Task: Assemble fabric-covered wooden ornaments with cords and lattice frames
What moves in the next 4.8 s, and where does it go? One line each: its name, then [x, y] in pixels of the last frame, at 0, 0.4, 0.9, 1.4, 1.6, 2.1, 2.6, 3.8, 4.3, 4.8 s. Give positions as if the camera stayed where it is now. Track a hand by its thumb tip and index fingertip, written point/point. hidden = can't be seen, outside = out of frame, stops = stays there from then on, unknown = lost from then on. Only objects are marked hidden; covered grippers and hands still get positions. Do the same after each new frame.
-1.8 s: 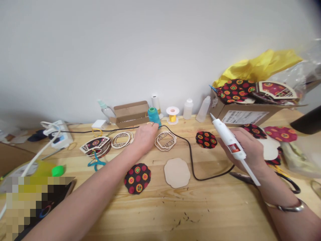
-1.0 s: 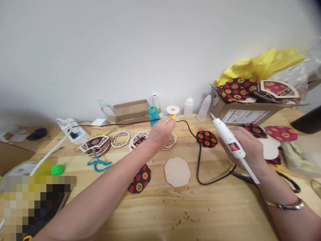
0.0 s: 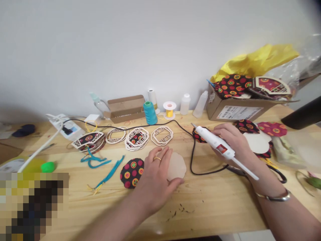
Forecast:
white hot glue gun: [215, 142] [205, 154] [186, 155] [182, 158] [186, 155] [186, 161] [176, 167] [205, 136] [189, 133] [190, 130]
plain scalloped wooden base: [176, 167] [173, 167] [169, 167] [168, 168] [168, 168] [169, 171] [167, 171] [166, 167] [166, 169] [168, 170]
left hand: [178, 174]/[173, 149] [174, 177]/[168, 149] [169, 181]/[160, 149] [165, 185]/[160, 150] [159, 183]/[161, 151] [165, 182]/[159, 148] [167, 184]/[156, 147] [161, 174]/[155, 147] [156, 177]/[155, 149] [156, 179]/[157, 149]
right hand: [212, 142]/[211, 136] [204, 155]/[201, 155] [185, 164]/[193, 162] [183, 168]/[192, 168] [188, 165]/[197, 165] [187, 169]/[193, 166] [176, 178]/[187, 175] [208, 142]/[209, 138] [202, 140]/[193, 131] [193, 105]/[202, 99]

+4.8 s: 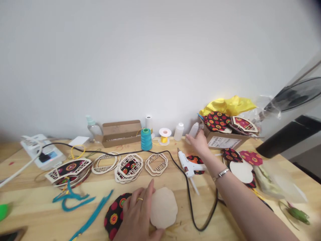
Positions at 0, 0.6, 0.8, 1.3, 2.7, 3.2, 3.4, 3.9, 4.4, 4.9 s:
translucent squeeze glue bottle: [193, 132] [196, 163] [194, 170] [188, 180] [177, 180] [173, 184] [172, 184] [171, 184] [180, 178] [181, 180]
left hand: [150, 223]/[153, 181] [160, 228]/[156, 183] [161, 227]/[156, 182] [167, 222]/[159, 183] outside/[172, 232] outside/[171, 235] outside/[172, 235] outside/[171, 234] outside/[172, 235] [173, 240]/[169, 233]
right hand: [188, 134]/[194, 128] [194, 162]/[192, 159] [193, 171]/[190, 169] [187, 185]/[182, 179] [170, 188]/[176, 180] [166, 190]/[173, 187] [165, 191]/[172, 188] [164, 192]/[172, 187] [173, 184]/[178, 182] [174, 186]/[180, 182]

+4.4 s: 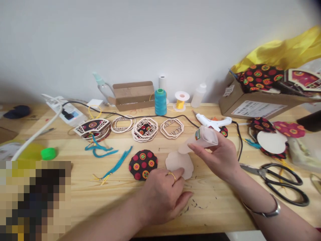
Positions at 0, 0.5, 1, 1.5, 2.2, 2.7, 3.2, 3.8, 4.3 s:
translucent squeeze glue bottle: [200, 139] [201, 141] [189, 147] [197, 143] [205, 139] [209, 141] [209, 146] [210, 151] [212, 147]
left hand: [190, 193]/[186, 183] [188, 187]/[184, 181] [181, 182]/[185, 178] [179, 181]/[183, 178] [176, 176]/[182, 175] [176, 174]/[182, 171] [180, 172]/[183, 169] [172, 172]/[170, 157] [173, 170]/[171, 158]
right hand: [191, 145]/[196, 143] [191, 146]/[198, 143] [181, 154]/[190, 150] [188, 148]/[196, 145] [195, 145]/[202, 143] [198, 147]/[206, 146] [199, 153]/[205, 148] [200, 160]/[208, 155] [201, 155]/[210, 151]

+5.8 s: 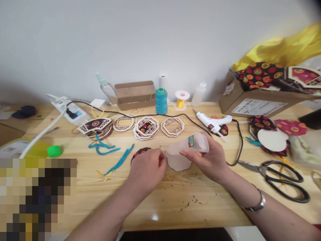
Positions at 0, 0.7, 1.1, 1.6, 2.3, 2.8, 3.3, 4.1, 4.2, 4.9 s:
translucent squeeze glue bottle: [191, 145] [190, 143] [190, 144] [191, 147] [191, 150] [192, 151] [195, 151] [196, 155] [197, 156] [202, 152]
left hand: [162, 158]/[162, 162] [164, 157]/[164, 162] [163, 156]/[164, 161] [161, 154]/[162, 157] [163, 151]/[163, 155] [164, 152]/[164, 156] [164, 152]/[164, 156] [164, 152]/[164, 156] [164, 152]/[164, 156] [169, 165]/[167, 169]
right hand: [181, 151]/[191, 147] [182, 149]/[191, 145] [181, 151]/[191, 146] [182, 154]/[190, 150] [181, 158]/[190, 152] [182, 160]/[191, 154] [185, 161]/[194, 155] [187, 167]/[195, 158] [188, 169]/[195, 159] [193, 166]/[201, 156]

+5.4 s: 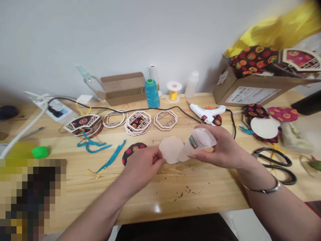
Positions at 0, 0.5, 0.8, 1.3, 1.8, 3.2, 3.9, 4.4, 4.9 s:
translucent squeeze glue bottle: [197, 143] [200, 140] [199, 141] [198, 131] [195, 132] [190, 139] [216, 111] [214, 101] [211, 92]
black patterned fabric piece: [133, 153] [133, 153] [133, 153] [133, 153] [133, 153] [133, 153] [137, 155] [140, 157] [141, 166]
left hand: [163, 159]/[161, 163] [162, 160]/[160, 163] [163, 159]/[160, 163] [163, 159]/[160, 164] [162, 159]/[160, 164] [162, 159]/[160, 163] [153, 144]/[151, 146] [137, 143]/[139, 139] [134, 147]/[138, 151]
right hand: [190, 155]/[197, 146] [192, 153]/[198, 143] [192, 154]/[198, 144] [187, 141]/[195, 134] [185, 141]/[194, 136] [183, 147]/[190, 141] [229, 102]/[214, 109] [205, 100]/[208, 101] unknown

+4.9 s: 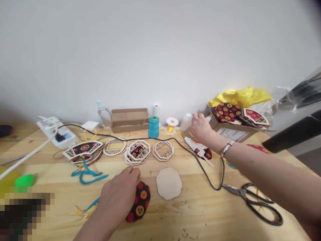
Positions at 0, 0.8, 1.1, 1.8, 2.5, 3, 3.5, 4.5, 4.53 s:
translucent squeeze glue bottle: [202, 132] [198, 122] [197, 128] stops
black patterned fabric piece: [139, 202] [147, 189] [156, 191] [178, 177] [178, 174] [178, 176] [176, 172] [174, 166] [174, 165]
left hand: [133, 177]/[136, 182] [139, 172]/[142, 177] [153, 175]/[153, 180] [163, 176]/[169, 176] [160, 183]/[173, 182] [173, 178]/[172, 171] [167, 173]/[168, 176] [163, 170]/[162, 170] [163, 170]/[162, 170]

